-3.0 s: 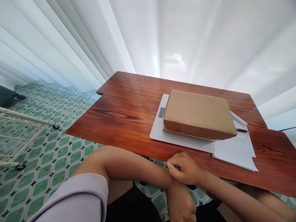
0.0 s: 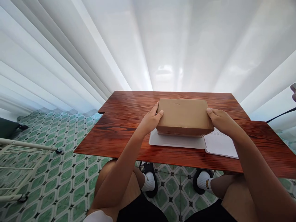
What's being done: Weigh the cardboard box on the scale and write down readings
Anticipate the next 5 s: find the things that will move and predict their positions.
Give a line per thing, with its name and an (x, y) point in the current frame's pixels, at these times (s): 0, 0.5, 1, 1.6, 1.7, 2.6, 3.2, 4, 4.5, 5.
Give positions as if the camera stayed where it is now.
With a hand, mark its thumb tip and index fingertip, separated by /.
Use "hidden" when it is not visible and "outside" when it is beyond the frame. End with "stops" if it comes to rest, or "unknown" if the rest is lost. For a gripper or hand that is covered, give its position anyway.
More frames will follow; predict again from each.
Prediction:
brown cardboard box: (184, 117) (180, 114) (167, 112) (139, 110) (136, 110) (125, 119) (127, 120) (122, 119) stops
right hand: (207, 109)/(206, 119) (204, 109)/(204, 118) (190, 108)/(192, 117) (161, 102)/(166, 112) (157, 103)/(161, 112) (140, 109)/(142, 117) (140, 110)/(142, 117) (153, 112)/(152, 111) (187, 119)/(185, 121) (204, 124)/(203, 125)

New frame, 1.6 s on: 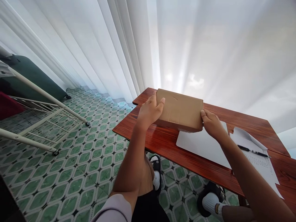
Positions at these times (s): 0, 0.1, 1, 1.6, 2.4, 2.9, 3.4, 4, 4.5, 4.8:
brown cardboard box: (179, 111) (175, 110) (159, 115) (159, 116) (155, 115) stops
left hand: (163, 98)/(155, 91) (160, 98)/(152, 91) (149, 103)/(139, 103) (152, 105)/(141, 104) (167, 98)/(163, 90) (200, 119)/(207, 114) (227, 159)/(238, 158) (248, 191)/(260, 195) (272, 212)/(279, 214) (270, 207)/(277, 208)
right hand: (202, 110)/(203, 120) (197, 109)/(198, 119) (176, 111)/(176, 118) (176, 111)/(174, 117) (190, 116)/(186, 115) (226, 133)/(221, 134) (238, 143)/(235, 144) (256, 146)/(248, 142) (265, 155)/(260, 151) (259, 155)/(256, 150)

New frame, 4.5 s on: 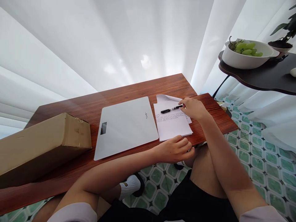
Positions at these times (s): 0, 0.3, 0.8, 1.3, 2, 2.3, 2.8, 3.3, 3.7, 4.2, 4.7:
black pen: (172, 109) (171, 109) (177, 109) (195, 106) (196, 110) (194, 110) stops
right hand: (181, 107)/(179, 105) (180, 109)/(179, 106) (182, 105)/(180, 103) (179, 103)/(180, 105) (178, 110)/(186, 114) stops

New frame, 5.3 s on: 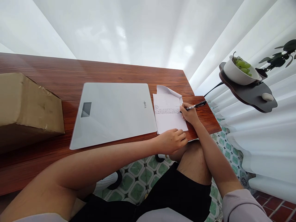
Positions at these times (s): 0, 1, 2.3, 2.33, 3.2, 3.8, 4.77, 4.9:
black pen: (194, 107) (190, 109) (167, 103) (167, 103) (175, 106) stops
left hand: (179, 146)/(182, 142) (180, 145)/(182, 142) (185, 148)/(186, 146) (185, 150)/(186, 148) (127, 144)/(128, 145) (49, 150)/(65, 148) unknown
right hand: (179, 106)/(184, 112) (182, 103)/(183, 102) (172, 98)/(170, 106) (172, 98)/(170, 107) (165, 108)/(168, 116) (164, 109)/(169, 117) (143, 109)/(146, 112) (108, 109)/(115, 111)

